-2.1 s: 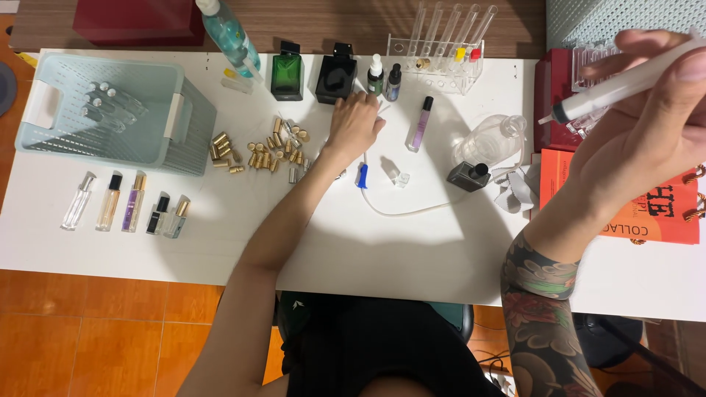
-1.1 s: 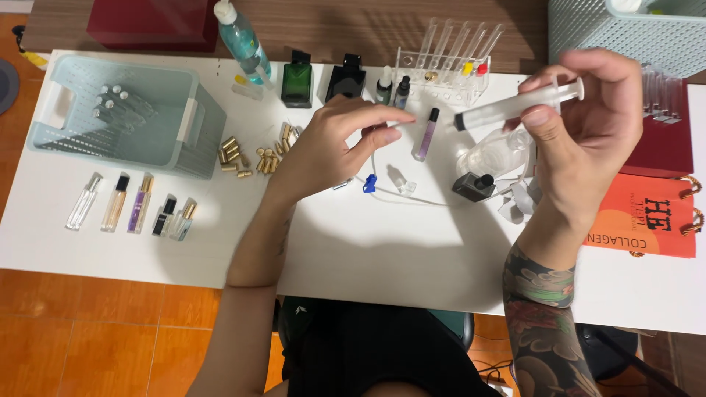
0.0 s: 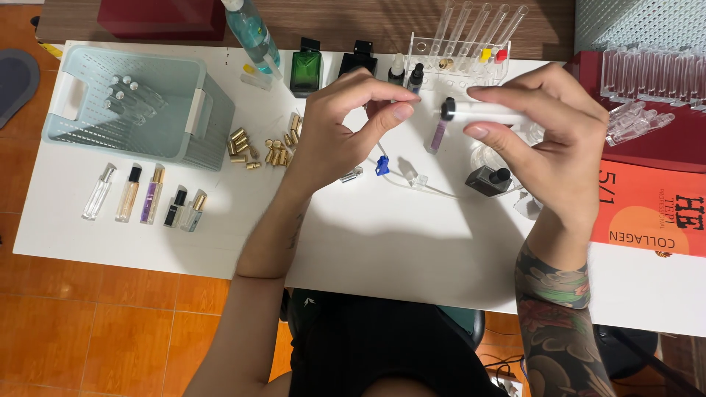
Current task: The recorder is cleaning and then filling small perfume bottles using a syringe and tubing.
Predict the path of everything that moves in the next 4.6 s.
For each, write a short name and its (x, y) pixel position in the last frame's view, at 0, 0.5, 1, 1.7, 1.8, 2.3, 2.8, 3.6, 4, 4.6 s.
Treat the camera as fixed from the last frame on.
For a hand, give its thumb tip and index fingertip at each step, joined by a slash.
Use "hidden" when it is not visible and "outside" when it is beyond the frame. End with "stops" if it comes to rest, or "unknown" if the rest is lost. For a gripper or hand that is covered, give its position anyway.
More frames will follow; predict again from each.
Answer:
clear plastic syringe: (492, 112) (478, 122) (468, 127) (572, 122) (620, 115) (659, 97) (661, 92) (437, 125) (407, 127) (400, 137)
clear tubing with blue clamp: (383, 165) (379, 162) (394, 173) (383, 147) (404, 161) (433, 124) (434, 114) (344, 88) (363, 65) (369, 63)
left hand: (407, 111)/(408, 99) (411, 114)/(413, 101) (385, 107)/(398, 113) (423, 128)/(421, 119) (423, 122)/(420, 134) (431, 135)/(436, 135) (433, 149)/(435, 90) (401, 106)/(439, 105) (373, 90)/(406, 108) (365, 80)/(397, 103)
right hand: (465, 133)/(481, 91) (453, 130)/(463, 100) (443, 135)/(451, 108) (534, 130)/(551, 106) (581, 123)/(596, 102) (653, 107)/(647, 83) (665, 102)/(676, 64) (461, 149)/(454, 169) (421, 163)/(423, 168) (416, 199)/(421, 203)

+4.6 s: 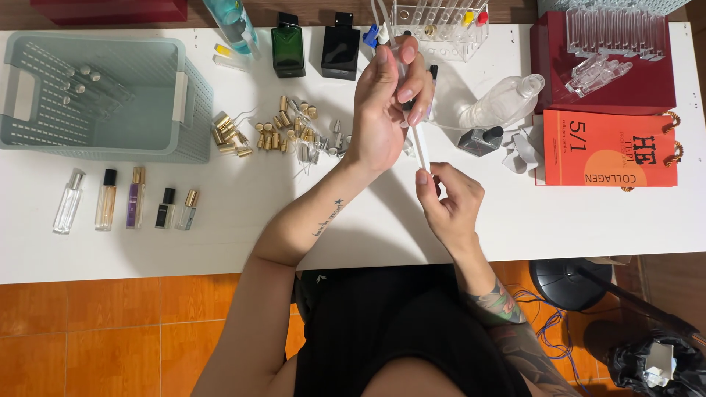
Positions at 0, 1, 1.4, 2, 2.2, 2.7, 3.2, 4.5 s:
clear plastic syringe: (407, 108) (465, 108) (624, 118) (557, 57) (543, 59) (534, 62) (529, 63) (408, 115)
clear tubing with blue clamp: (372, 36) (372, 90) (425, 178) (420, 173) (408, 170) (397, 170) (395, 176) (385, 99)
left hand: (379, 50)/(410, 71) (425, 76)/(454, 76) (469, 183)/(499, 167) (451, 104)/(459, 99) (449, 101)/(453, 93) (444, 101)/(448, 89) (442, 105)/(450, 99) (232, 46)/(254, 25)
right hand: (421, 170)/(425, 173) (457, 173)/(499, 115) (693, 162)/(662, 123) (611, 51)/(572, 57) (663, 49)/(560, 81) (623, 38)/(554, 77) (600, 29)/(557, 78) (395, 133)/(390, 106)

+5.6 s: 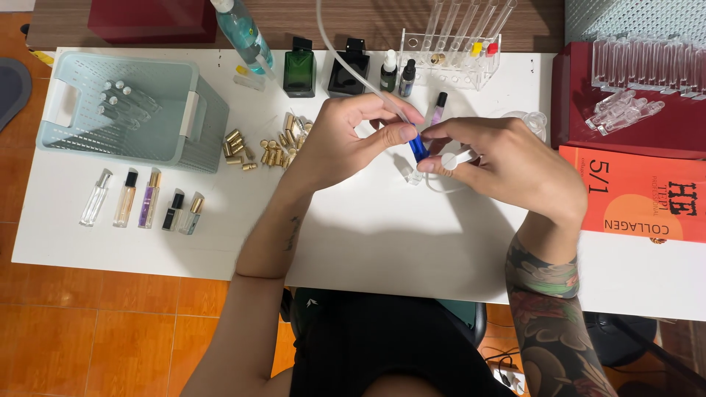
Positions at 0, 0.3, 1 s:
clear plastic syringe: (459, 158) (457, 156) (448, 142)
clear tubing with blue clamp: (417, 146) (416, 135) (403, 132)
right hand: (433, 167)/(430, 133) (424, 162)/(427, 141) (412, 141)/(429, 138)

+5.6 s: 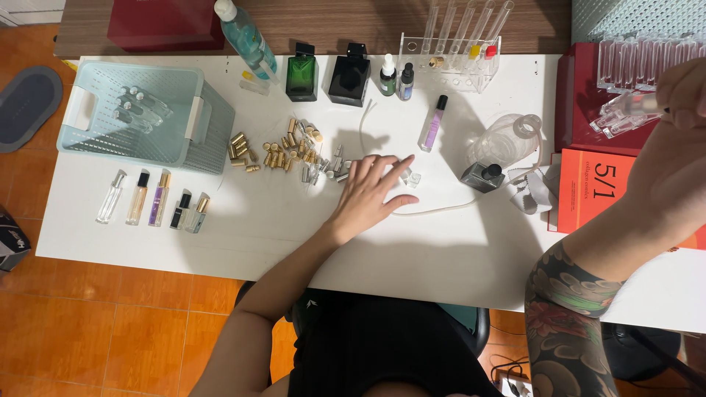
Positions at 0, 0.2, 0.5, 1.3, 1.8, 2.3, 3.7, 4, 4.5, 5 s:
clear plastic syringe: hidden hidden hidden (663, 62) (665, 69) (596, 80) (580, 81) (584, 91) (538, 105) (522, 111)
small clear glass perfume bottle: (413, 179) (413, 179) (413, 179) (427, 139) (414, 150) (406, 137) (411, 138) (426, 142) (438, 158) (440, 158)
left hand: (416, 199)/(409, 159) (416, 201)/(414, 164) (417, 194)/(415, 168) (435, 165)/(428, 133) (421, 175)/(412, 140) (415, 161)/(404, 129) (415, 164)/(407, 133) (429, 166)/(424, 133) (438, 182)/(436, 149) (441, 183)/(438, 149)

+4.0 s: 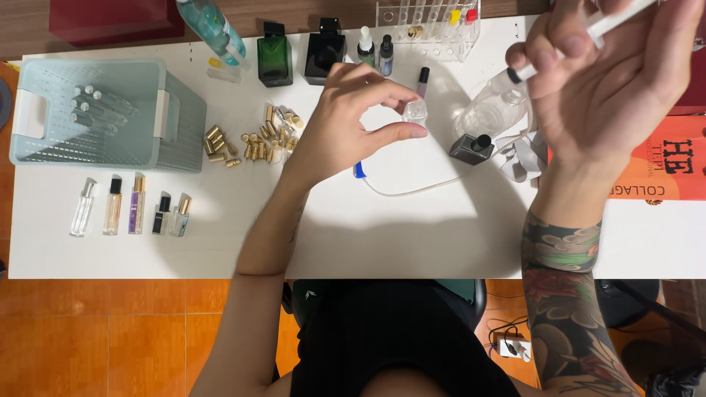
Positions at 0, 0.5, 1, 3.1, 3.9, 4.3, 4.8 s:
clear plastic syringe: (579, 39) (532, 59) (515, 67) (582, 64) (594, 54) (589, 53) (566, 56)
clear tubing with blue clamp: (360, 170) (360, 170) (360, 170) (360, 170) (360, 170) (346, 168) (342, 178)
small clear glass perfume bottle: (415, 111) (430, 127) (430, 127) (384, 144) (375, 148) stops
left hand: (421, 137)/(412, 102) (431, 153)/(426, 117) (434, 154)/(428, 118) (391, 159)/(397, 133) (343, 104)/(348, 77) (334, 104)/(341, 79) (369, 98)/(361, 97)
right hand: (666, 4)/(600, 50) (601, 14)/(571, 60) (568, 33)/(549, 75) outside (633, 33)/outside (630, 28)/outside (604, 37)/(621, 15)

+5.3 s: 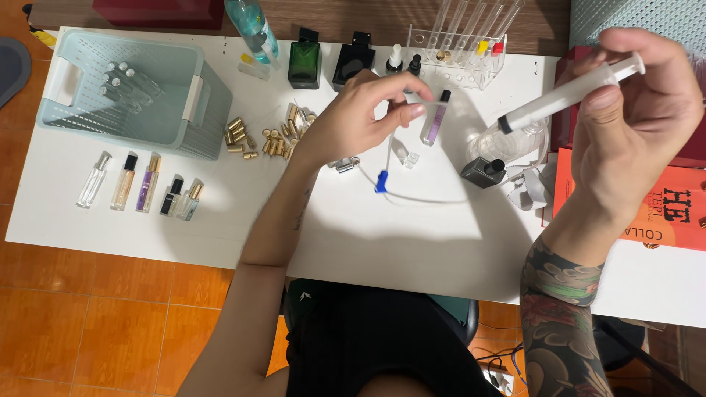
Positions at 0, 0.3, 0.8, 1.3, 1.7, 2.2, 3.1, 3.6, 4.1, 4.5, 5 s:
clear plastic syringe: (567, 95) (557, 95) (499, 107) (498, 115) (495, 117) (486, 121) (481, 121) (480, 122) (478, 127) (475, 123) (497, 125)
clear tubing with blue clamp: (382, 182) (377, 149) (381, 154) (384, 147) (378, 150) (379, 155) (397, 154) (397, 154) (397, 160) (400, 156) (384, 141)
left hand: (420, 112)/(426, 96) (417, 101)/(424, 92) (419, 101)/(424, 89) (426, 109)/(428, 95) (422, 105)/(429, 86) (421, 105)/(425, 93) (398, 97)/(414, 100) (404, 96)/(415, 97) (401, 96)/(413, 98) (401, 96)/(417, 98) (433, 120)/(429, 117)
right hand: (597, 91)/(609, 63) (590, 91)/(608, 82) (482, 114)/(490, 88) (475, 120)/(485, 94) (474, 124)/(483, 100) (466, 127)/(473, 104) (460, 126)/(468, 104) (459, 127)/(467, 106) (457, 132)/(467, 111) (455, 129)/(464, 109) (474, 133)/(483, 107)

